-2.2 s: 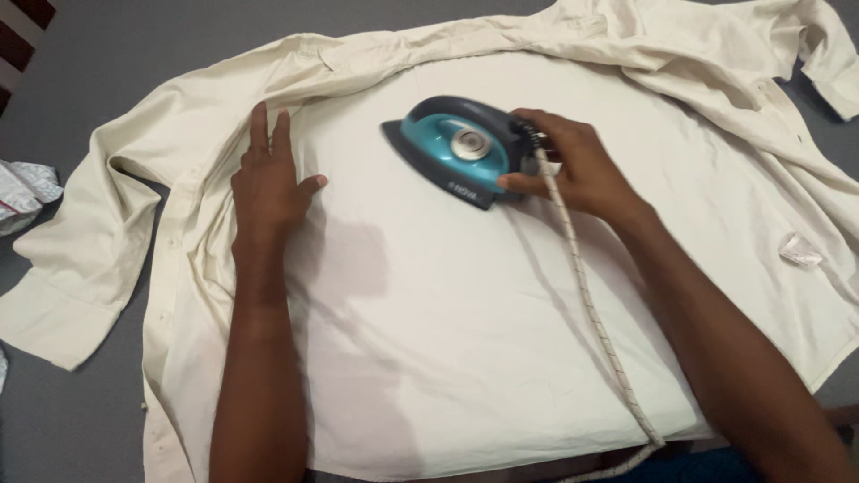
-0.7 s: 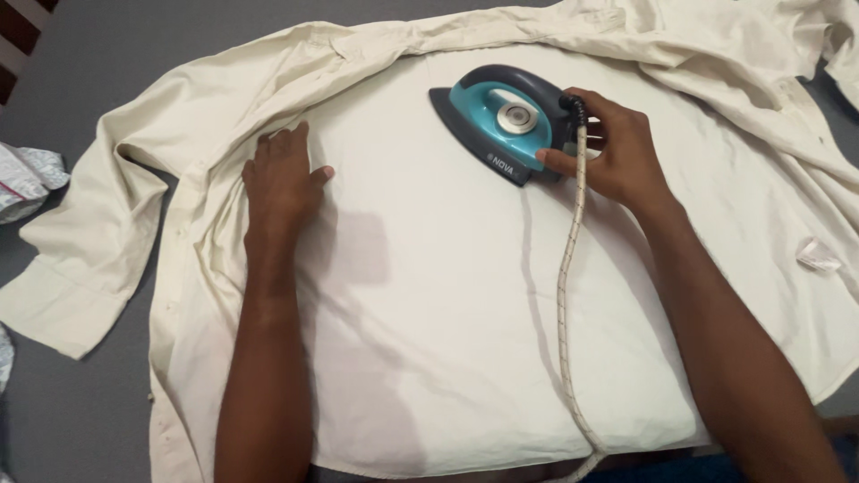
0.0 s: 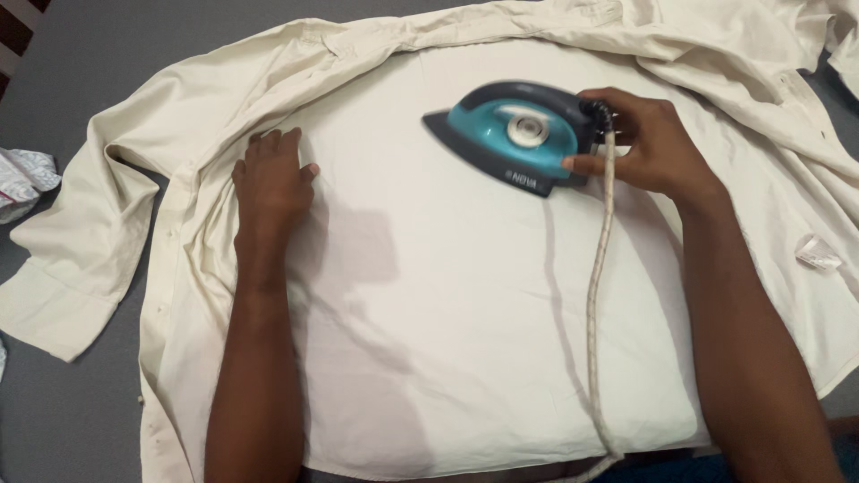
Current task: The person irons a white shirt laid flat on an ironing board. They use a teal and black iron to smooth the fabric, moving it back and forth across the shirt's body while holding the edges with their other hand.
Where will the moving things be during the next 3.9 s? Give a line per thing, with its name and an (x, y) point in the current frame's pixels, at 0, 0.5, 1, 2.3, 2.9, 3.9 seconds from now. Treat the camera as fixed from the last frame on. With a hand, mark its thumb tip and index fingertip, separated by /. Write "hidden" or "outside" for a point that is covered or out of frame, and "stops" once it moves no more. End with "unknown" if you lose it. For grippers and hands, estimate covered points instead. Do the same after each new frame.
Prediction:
teal and black iron: (513, 136) (488, 161) (510, 153) (461, 212) (476, 163) (445, 208)
left hand: (312, 169)/(295, 131) (311, 169)/(299, 138) (310, 171)/(300, 140) (308, 172)/(300, 143) (304, 172)/(297, 145) (290, 180)/(299, 149)
right hand: (568, 170)/(579, 101) (548, 194)/(545, 121) (572, 183)/(570, 114) (535, 233)/(509, 166) (535, 195)/(532, 124) (510, 239)/(491, 167)

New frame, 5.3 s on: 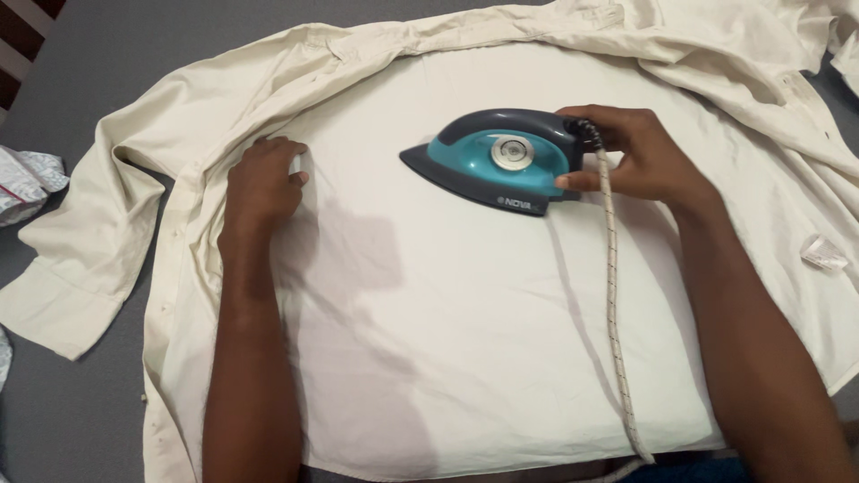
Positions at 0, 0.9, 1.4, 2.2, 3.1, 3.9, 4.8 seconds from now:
teal and black iron: (498, 161) (499, 167) (470, 245) (468, 205) (424, 230) (422, 264) (450, 254)
left hand: (301, 180)/(303, 152) (302, 180)/(304, 152) (301, 179)/(303, 151) (282, 186)/(282, 148) (288, 216)/(289, 183) (305, 225)/(305, 185) (317, 217)/(317, 183)
right hand: (559, 191)/(554, 122) (565, 197)/(556, 126) (557, 257)/(516, 192) (544, 228)/(521, 158) (482, 266)/(473, 187) (460, 325)/(451, 223) (483, 311)/(488, 217)

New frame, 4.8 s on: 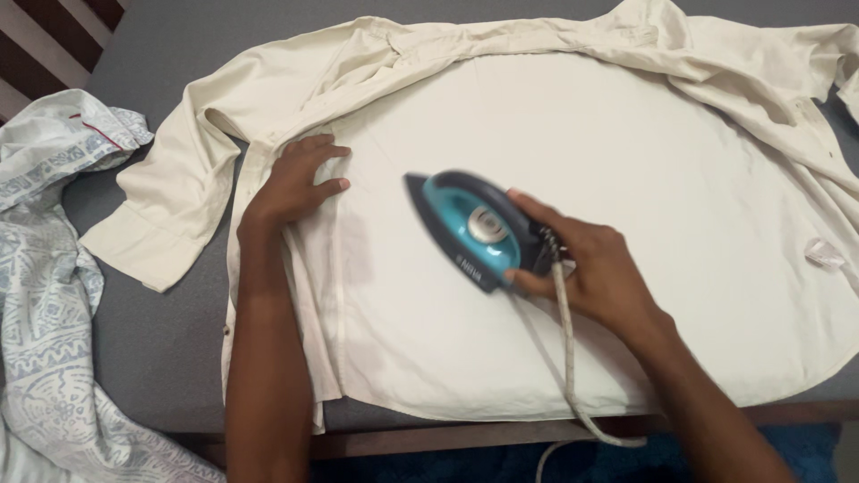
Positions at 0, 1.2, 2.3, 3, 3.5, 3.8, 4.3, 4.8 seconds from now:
teal and black iron: (474, 228) (427, 172) (400, 168) (494, 147) (465, 171) (510, 177) (444, 171) (488, 210)
left hand: (345, 187)/(346, 154) (459, 219)/(421, 135) (366, 180)/(350, 133) (461, 161)/(454, 106) (422, 181)/(423, 122) (470, 194)/(473, 136) (402, 182)/(398, 123) (435, 214)/(450, 157)
right hand: (503, 284)/(513, 194) (634, 128)/(639, 108) (678, 117)/(697, 97) (696, 107)/(720, 88) (651, 114)/(661, 91) (663, 113)/(675, 94) (657, 116)/(672, 96) (655, 118)/(672, 96)

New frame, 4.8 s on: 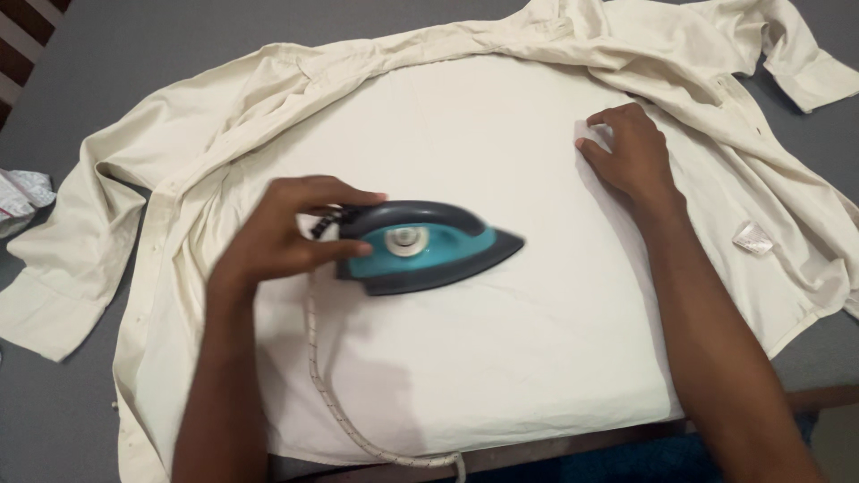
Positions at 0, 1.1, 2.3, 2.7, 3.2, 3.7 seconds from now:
teal and black iron: (421, 247) (414, 223) (402, 206) (497, 260) (422, 221) (473, 280)
left hand: (369, 255)/(379, 198) (370, 229)/(373, 180) (358, 218)/(357, 160) (452, 279)/(462, 221) (375, 229)/(380, 176) (418, 285)/(437, 232)
right hand: (580, 145)/(593, 125) (585, 144)/(597, 124) (628, 137)/(646, 126) stops

